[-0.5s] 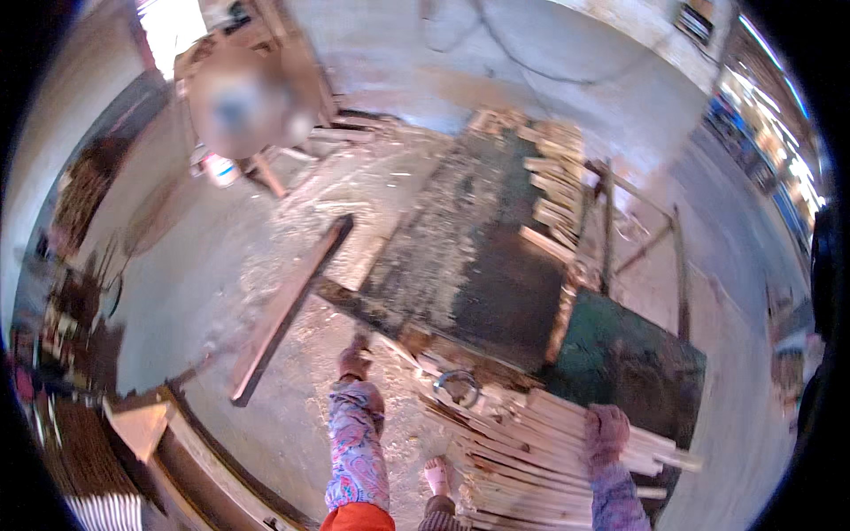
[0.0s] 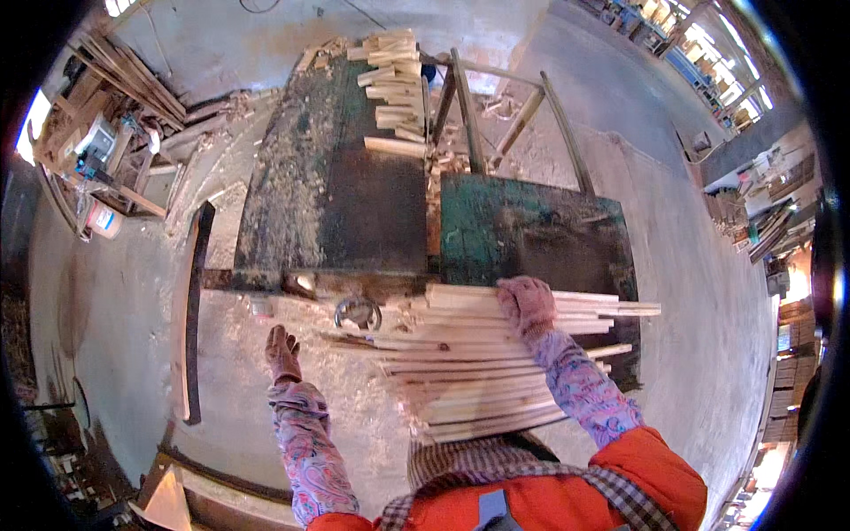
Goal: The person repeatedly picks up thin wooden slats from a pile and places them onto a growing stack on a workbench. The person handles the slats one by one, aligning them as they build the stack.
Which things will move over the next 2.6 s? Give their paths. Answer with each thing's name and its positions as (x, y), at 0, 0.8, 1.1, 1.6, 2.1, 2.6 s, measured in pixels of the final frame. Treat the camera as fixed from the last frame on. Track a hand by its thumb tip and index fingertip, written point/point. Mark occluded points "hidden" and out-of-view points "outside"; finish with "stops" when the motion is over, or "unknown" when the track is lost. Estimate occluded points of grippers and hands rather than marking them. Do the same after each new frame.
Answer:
bundle of long wooden slats: (481, 356) (489, 308) (478, 289) (477, 253) (475, 216) (470, 205)
dark green sliding saw table: (535, 252) (535, 215) (532, 195) (522, 165) (523, 140) (518, 131)
left hand: (275, 329)/(276, 326) (360, 394)/(328, 384) (498, 377)/(498, 343) (530, 320)/(532, 291) (546, 295)/(536, 249) (544, 283)/(532, 237)
right hand: (502, 296)/(501, 284) (485, 247)/(485, 237) (484, 225)/(484, 217) (479, 192)/(479, 184) (477, 165)/(478, 158) (474, 151)/(477, 146)

